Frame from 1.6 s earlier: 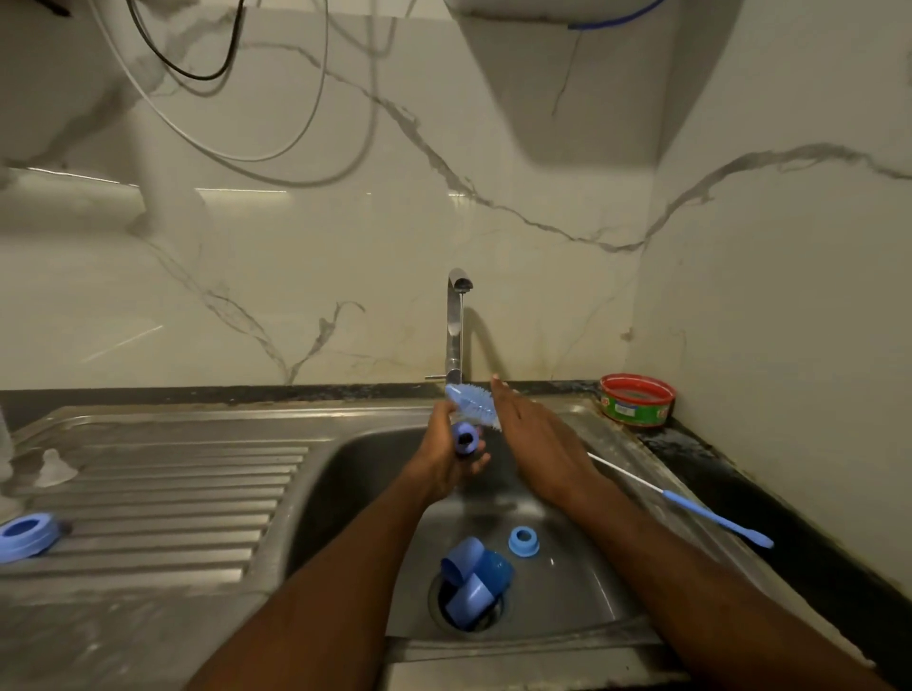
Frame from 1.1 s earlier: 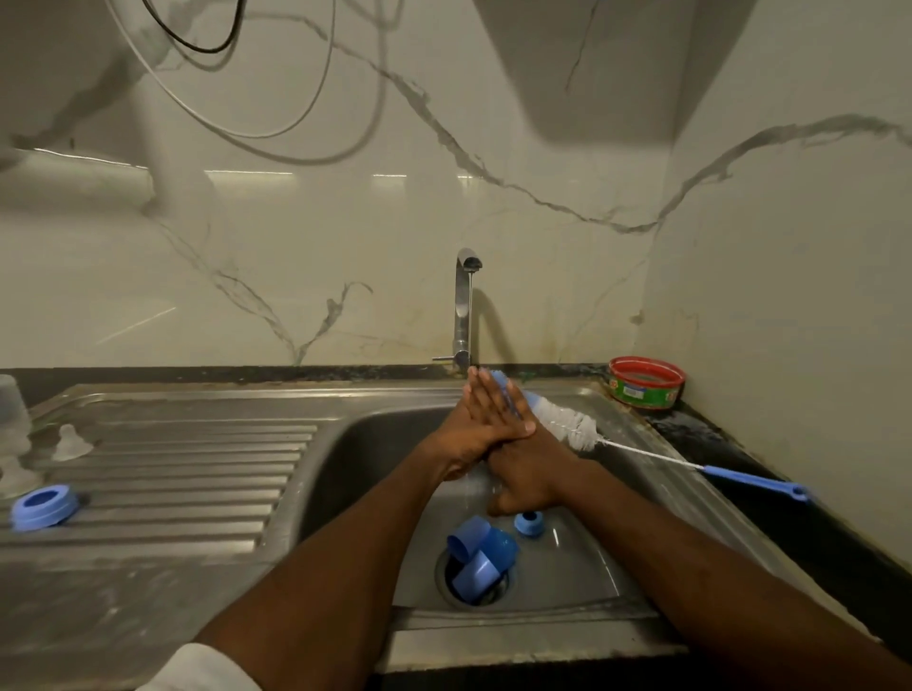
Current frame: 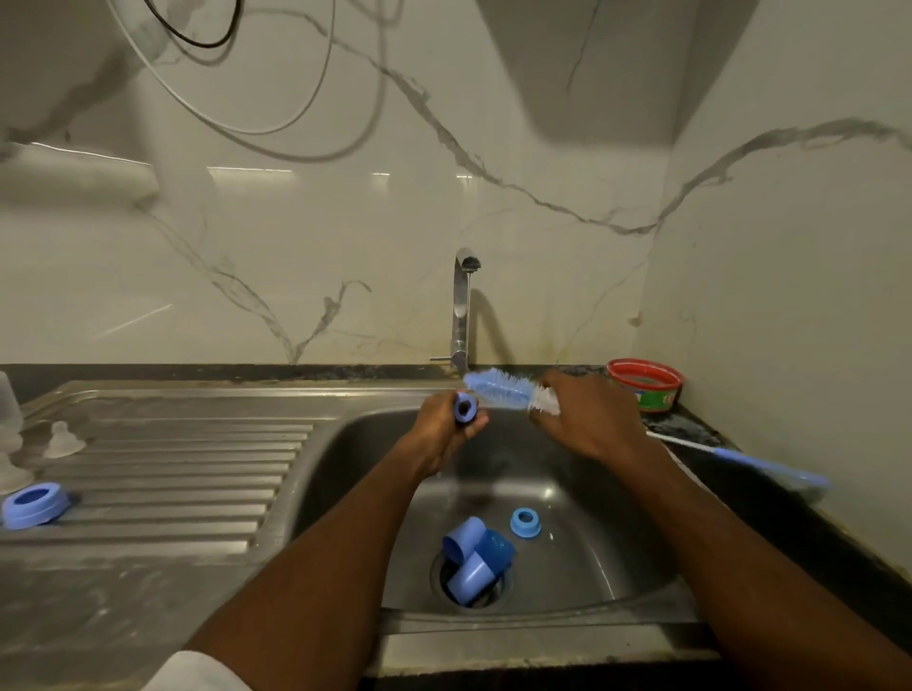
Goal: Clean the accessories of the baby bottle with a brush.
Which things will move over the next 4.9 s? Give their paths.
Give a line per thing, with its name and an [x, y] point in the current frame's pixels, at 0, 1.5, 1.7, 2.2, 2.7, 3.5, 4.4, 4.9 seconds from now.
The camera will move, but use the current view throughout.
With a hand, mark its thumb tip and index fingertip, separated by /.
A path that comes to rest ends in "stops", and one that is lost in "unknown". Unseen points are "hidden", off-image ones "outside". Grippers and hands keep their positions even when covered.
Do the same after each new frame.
blue and white bottle brush: [522, 393] [457, 396] [471, 424] [479, 421] [485, 405] [476, 378] [484, 373] [493, 368]
periwinkle bottle collar ring: [466, 407] [465, 414] [455, 421] [456, 417] [459, 401] [446, 378] [469, 382] [482, 380]
left hand: [463, 400]/[476, 399] [462, 396]/[468, 406] [455, 408]/[461, 415] [449, 399]/[455, 409] [457, 381]/[459, 399] [460, 375]/[459, 388] [488, 389]/[461, 372] [494, 392]/[474, 374]
right hand: [526, 405]/[540, 382] [452, 407]/[450, 391] [444, 375]/[434, 361] [469, 383]/[478, 374] [505, 428]/[500, 403] [500, 428]/[492, 378] [514, 409]/[501, 376] [525, 410]/[519, 367]

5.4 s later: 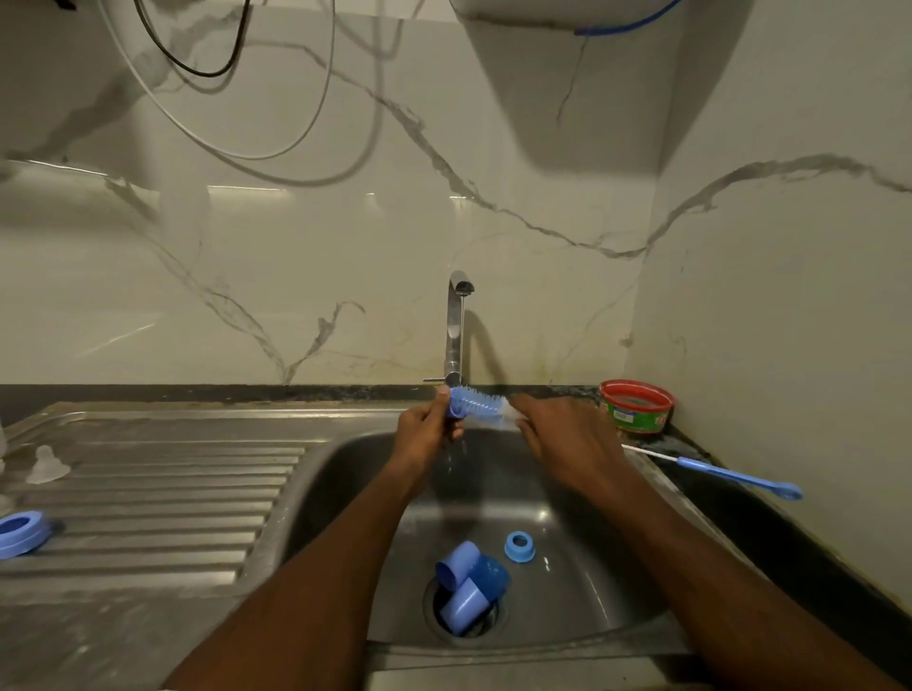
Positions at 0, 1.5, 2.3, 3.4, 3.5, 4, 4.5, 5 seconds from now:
blue and white bottle brush: [489, 407] [524, 445] [463, 451] [207, 439] [248, 426] [498, 485] [514, 468] [508, 441]
periwinkle bottle collar ring: [455, 403] [463, 448] [410, 460] [116, 486] [84, 489] stops
sky-blue bottle collar ring: [519, 546] [519, 546] [519, 546] [519, 546] [519, 546] [519, 546] [528, 547] [457, 445]
left hand: [445, 392]/[459, 408] [477, 457]/[467, 441] [417, 475]/[407, 460] [163, 452]/[141, 426] [211, 447]/[198, 428] [452, 549]/[460, 532] [528, 550]/[526, 532] [462, 453]/[452, 434]
right hand: [515, 424]/[511, 402] [511, 442]/[518, 428] [461, 462]/[496, 475] [196, 460]/[230, 431] [244, 441]/[267, 420] [489, 486]/[510, 478] [517, 470]/[529, 469] [516, 459]/[529, 456]

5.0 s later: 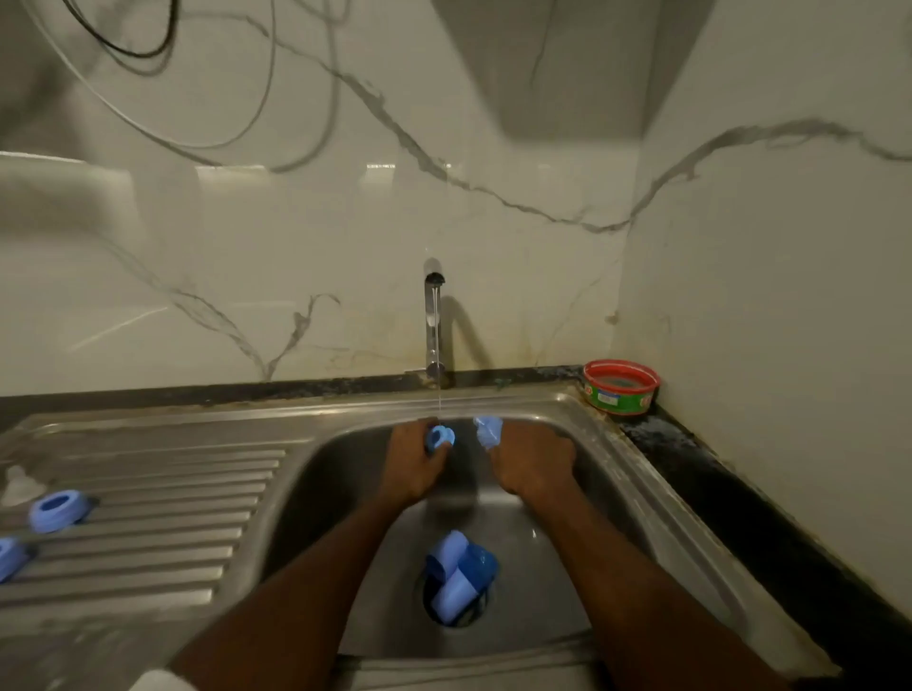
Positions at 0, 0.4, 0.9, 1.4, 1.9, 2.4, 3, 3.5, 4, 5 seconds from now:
blue and white bottle brush: [490, 433] [479, 408] [458, 392] [468, 411] [456, 406] [447, 395] [453, 401] [455, 400] [460, 390] [473, 395]
sky-blue bottle collar ring: [440, 437] [423, 425] [450, 416] [447, 410] [455, 424] [430, 399] [437, 417] [463, 436] [466, 419] [434, 410]
left hand: [446, 445]/[436, 425] [439, 421]/[428, 427] [448, 409]/[459, 412] [451, 409]/[451, 411] [452, 421]/[455, 422] [432, 404]/[438, 407] [430, 415]/[446, 415] [456, 422]/[469, 424] [467, 414]/[472, 416] [431, 401]/[443, 405]
right hand: [498, 451]/[512, 446] [460, 417]/[490, 419] [464, 407]/[476, 396] [464, 410]/[478, 408] [470, 419]/[472, 397] [460, 417]/[469, 386] [462, 410]/[468, 392] [464, 414]/[472, 400] [472, 408]/[479, 385] [481, 412]/[487, 385]

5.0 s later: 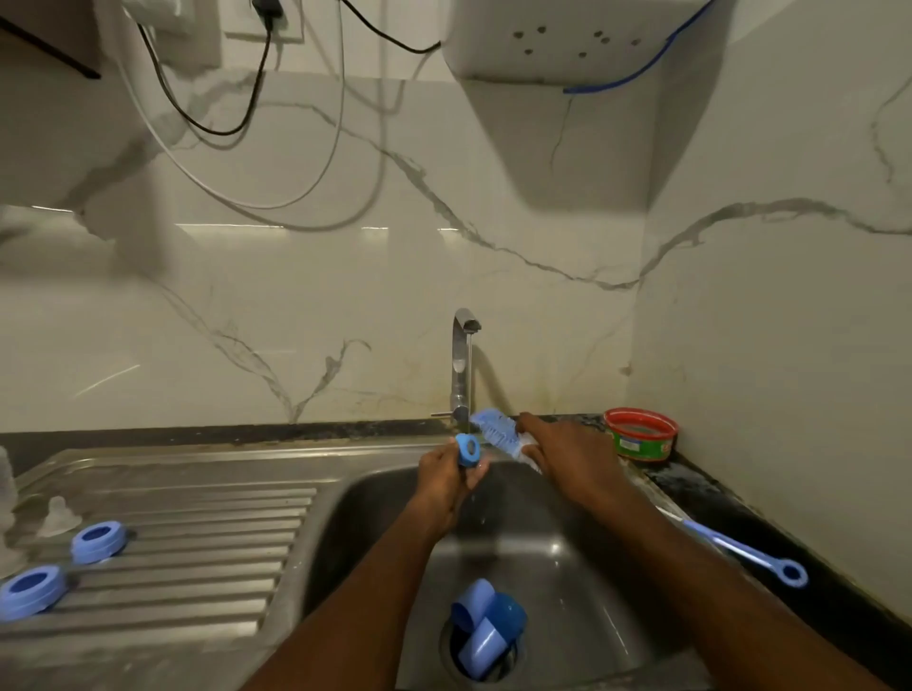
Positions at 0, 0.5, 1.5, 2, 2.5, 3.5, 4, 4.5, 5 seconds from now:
blue and white bottle brush: [506, 435] [526, 447] [507, 450] [505, 477] [504, 468] [520, 458] [509, 477] [504, 461] [509, 466]
left hand: [461, 441]/[473, 446] [491, 454]/[465, 444] [466, 433]/[476, 441] [463, 441]/[472, 454] [464, 447]/[474, 466] [453, 432]/[459, 447] [464, 440]/[474, 458] stops
right hand: [514, 451]/[518, 425] [547, 452]/[546, 437] [521, 448]/[543, 454] [513, 479]/[526, 476] [514, 471]/[526, 460] [527, 467]/[546, 461] [514, 479]/[535, 476] [514, 465]/[526, 453] [519, 469]/[539, 465]

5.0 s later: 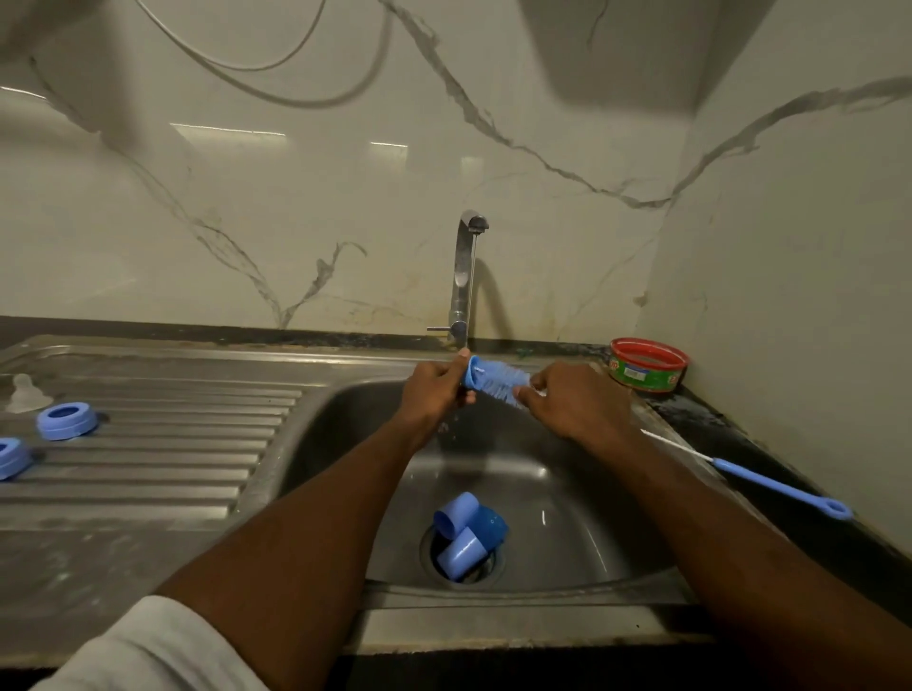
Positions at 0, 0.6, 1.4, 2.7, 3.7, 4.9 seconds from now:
blue and white bottle brush: [506, 383] [500, 381] [515, 368] [500, 356] [491, 378] [507, 317]
sky-blue bottle collar ring: [472, 372] [466, 377] [503, 389] [478, 358] hidden [443, 351]
left hand: [466, 353]/[475, 372] [458, 356]/[467, 375] [499, 376]/[505, 380] [480, 360]/[487, 363] [477, 392]/[481, 393] [449, 372]/[441, 332]
right hand: [516, 386]/[538, 385] [509, 385]/[522, 377] [515, 377]/[534, 379] [514, 380]/[518, 359] [505, 390]/[508, 374] [523, 336]/[536, 323]

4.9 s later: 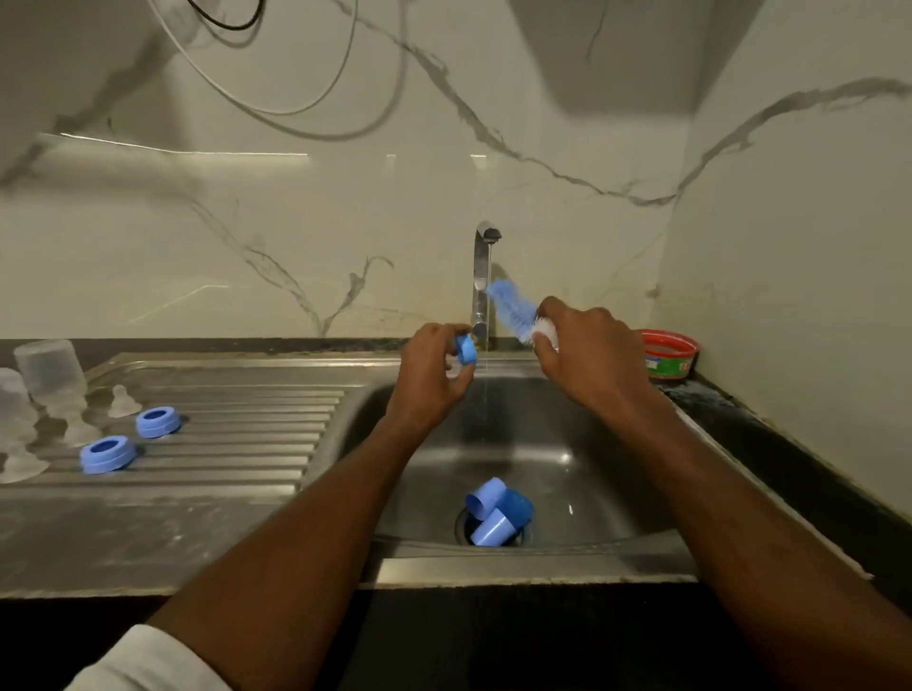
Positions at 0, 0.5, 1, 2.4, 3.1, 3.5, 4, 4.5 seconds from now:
blue and white bottle brush: [520, 316] [512, 389] [472, 373] [406, 359] [497, 422] [512, 398] [505, 363] [500, 348]
sky-blue bottle collar ring: [466, 349] [468, 422] [438, 405] [199, 397] stops
periwinkle bottle cap: [486, 497] [486, 497] [486, 497] [486, 497] [489, 466] [481, 428] [485, 375] [491, 370]
left hand: [473, 368]/[463, 332] [472, 425]/[466, 394] [443, 409]/[434, 389] [381, 372]/[382, 372] [482, 477]/[475, 455] [482, 440]/[473, 426] [501, 391]/[486, 380] [504, 375]/[490, 360]
right hand: [535, 332]/[546, 320] [514, 393]/[533, 394] [481, 396]/[483, 368] [413, 361]/[426, 362] [519, 422]/[523, 414] [529, 404]/[538, 401] [508, 387]/[517, 372] [533, 371]/[538, 362]

